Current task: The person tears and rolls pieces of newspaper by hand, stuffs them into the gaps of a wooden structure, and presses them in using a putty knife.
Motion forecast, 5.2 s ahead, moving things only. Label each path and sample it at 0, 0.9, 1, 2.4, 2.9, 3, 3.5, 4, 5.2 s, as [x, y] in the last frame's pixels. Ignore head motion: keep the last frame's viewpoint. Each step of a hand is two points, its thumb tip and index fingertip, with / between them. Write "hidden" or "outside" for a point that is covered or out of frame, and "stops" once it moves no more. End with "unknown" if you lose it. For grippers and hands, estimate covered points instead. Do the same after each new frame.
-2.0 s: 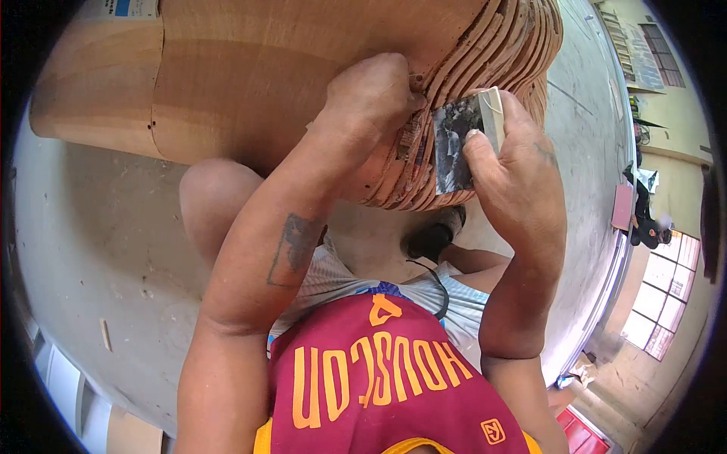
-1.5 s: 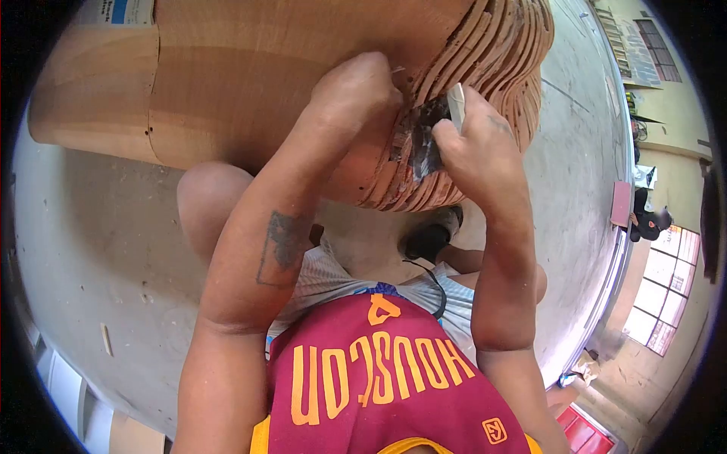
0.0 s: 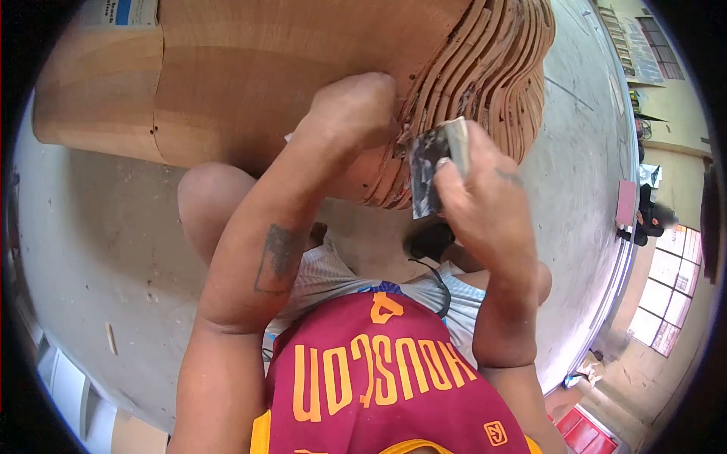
putty knife with wide metal blade: [437, 165] [421, 174] [433, 173] [491, 194] [530, 165] [524, 150] [507, 141] stops
crumpled piece of newspaper: hidden hidden hidden hidden [404, 123] [392, 148] [381, 261] [420, 285] [386, 276]
left hand: [385, 125]/[375, 112] [391, 125]/[369, 109] [388, 126]/[372, 112] [414, 138]/[391, 127] [430, 139]/[440, 75] [409, 161]/[430, 82] [420, 250]/[395, 190] [462, 292]/[433, 226] [379, 286]/[362, 280]
right hand: [448, 166]/[455, 151] [437, 171]/[444, 155] [446, 169]/[451, 155] [507, 198]/[510, 177] [539, 175]/[540, 156] [533, 159]/[536, 141] [489, 221]/[505, 176] [428, 290]/[425, 272] [401, 290]/[394, 281]

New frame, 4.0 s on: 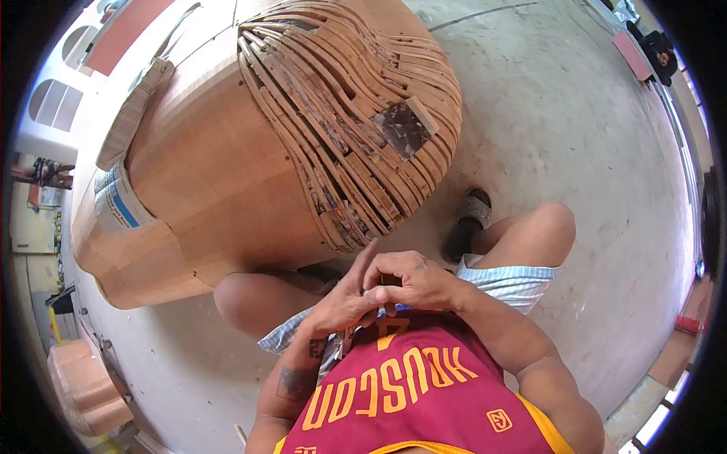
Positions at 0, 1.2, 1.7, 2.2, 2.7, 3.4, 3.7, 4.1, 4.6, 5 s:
crumpled piece of newspaper: [366, 297] [360, 301] [360, 299] [358, 305] [360, 276] [306, 125] [312, 134] [314, 141] [317, 136] [313, 140]
left hand: [386, 290]/[376, 243] [356, 310]/[346, 311] [351, 301]/[338, 315] [360, 321]/[331, 309] [361, 290]/[338, 276] [289, 126]/[286, 98] [302, 130]/[293, 102] [303, 132]/[293, 112] [301, 128]/[298, 117] [301, 128]/[296, 118]
right hand: [372, 299]/[370, 285] [367, 307]/[374, 301] [365, 317]/[375, 311] [359, 300]/[376, 322] [368, 281]/[365, 272] [333, 148]/[337, 135] [338, 150]/[343, 142] [337, 159]/[343, 151] [343, 150]/[352, 142] [340, 163]/[346, 153]

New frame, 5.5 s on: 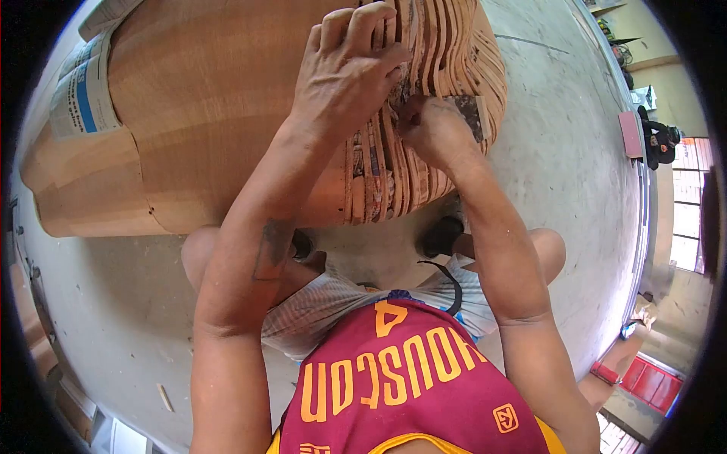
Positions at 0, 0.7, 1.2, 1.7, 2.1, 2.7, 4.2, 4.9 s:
putty knife with wide metal blade: [468, 117] [468, 117] [467, 121] [454, 124] [423, 107] [419, 108] [425, 116] [432, 101]
left hand: [393, 83]/[395, 62] [397, 73]/[404, 56] [388, 89]/[415, 46] [386, 81]/[404, 61] [394, 79]/[405, 57] [394, 75]/[399, 61] [397, 73]/[395, 59] [398, 70]/[396, 54]
right hand: [406, 123]/[408, 115] [407, 147]/[405, 134] [470, 124]/[492, 101] [454, 134]/[451, 101] [427, 120]/[423, 93] [429, 124]/[423, 102] [437, 127]/[432, 112] [444, 111]/[438, 99]

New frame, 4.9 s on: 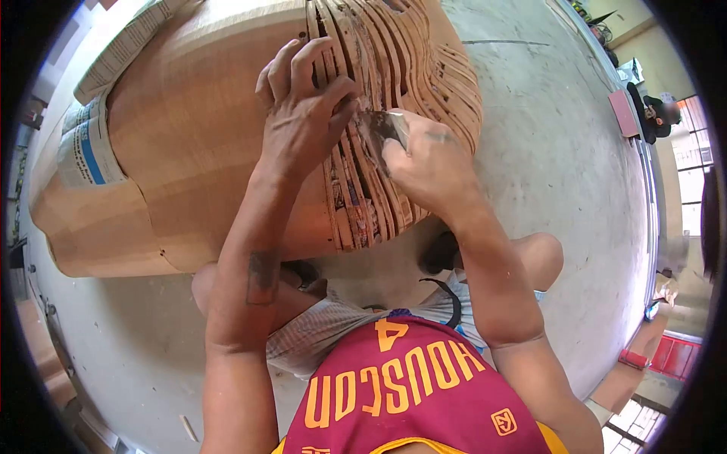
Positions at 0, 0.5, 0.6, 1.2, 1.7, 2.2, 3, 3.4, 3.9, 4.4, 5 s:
putty knife with wide metal blade: [385, 132] [387, 123] [373, 119] [378, 128] [378, 128] [376, 132] [385, 140] [389, 141] [377, 142] [387, 165] [380, 153]
left hand: [355, 106]/[350, 92] [343, 111]/[345, 73] [345, 110]/[347, 72] [350, 96]/[350, 76] stops
right hand: [398, 138]/[395, 127] [395, 134]/[390, 117] [388, 131]/[383, 116] [389, 138]/[384, 124] [387, 140]/[385, 125] [382, 144]/[382, 130] [397, 155]/[393, 138] [397, 156]/[394, 137] [394, 154]/[392, 141] [399, 175]/[400, 165] [394, 163]/[395, 155]

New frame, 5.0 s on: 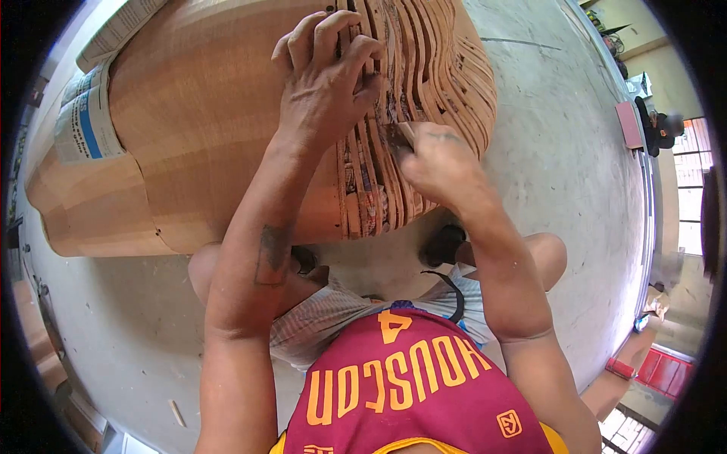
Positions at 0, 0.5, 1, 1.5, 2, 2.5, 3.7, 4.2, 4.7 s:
putty knife with wide metal blade: [399, 138] [411, 122] [403, 122] [407, 114] [398, 97] [403, 98] [488, 210] [483, 214] [473, 210]
left hand: [377, 81]/[378, 56] [377, 81]/[381, 56] [376, 82]/[378, 56] [363, 82]/[380, 48] [343, 76]/[370, 42] [343, 73]/[368, 38] [377, 104]/[340, 38] [374, 112]/[341, 38] [350, 94]/[305, 51]
right hand: [413, 149]/[413, 142] [420, 129]/[418, 124] [417, 136]/[414, 123] [416, 128]/[415, 119] [408, 108]/[406, 101] [413, 108]/[410, 102] [492, 216]/[484, 197] [486, 220]/[479, 202] [479, 221]/[470, 206]

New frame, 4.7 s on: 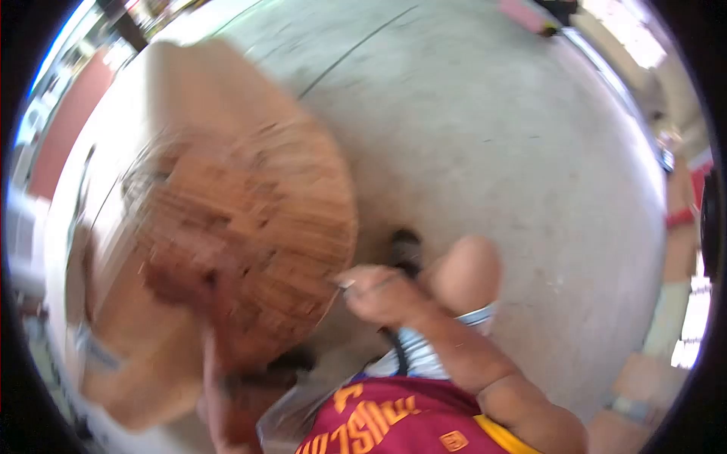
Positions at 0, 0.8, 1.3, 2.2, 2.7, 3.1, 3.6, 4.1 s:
putty knife with wide metal blade: [343, 285] [337, 289] [339, 291] [338, 287] [338, 289] [338, 289] [336, 288] [303, 266]
left hand: [212, 255]/[158, 263] [206, 265]/[154, 263] [207, 264]/[154, 265] [248, 278]/[212, 246] [249, 274]/[213, 246] [237, 275]/[217, 249] [245, 276]/[241, 271] [245, 275]/[230, 260]
right hand: [352, 292]/[342, 281] [344, 298]/[331, 284] [343, 298]/[332, 284] [342, 294]/[331, 280] [342, 297]/[330, 282] [341, 297]/[328, 281] [340, 297]/[329, 282] [309, 268]/[301, 256]

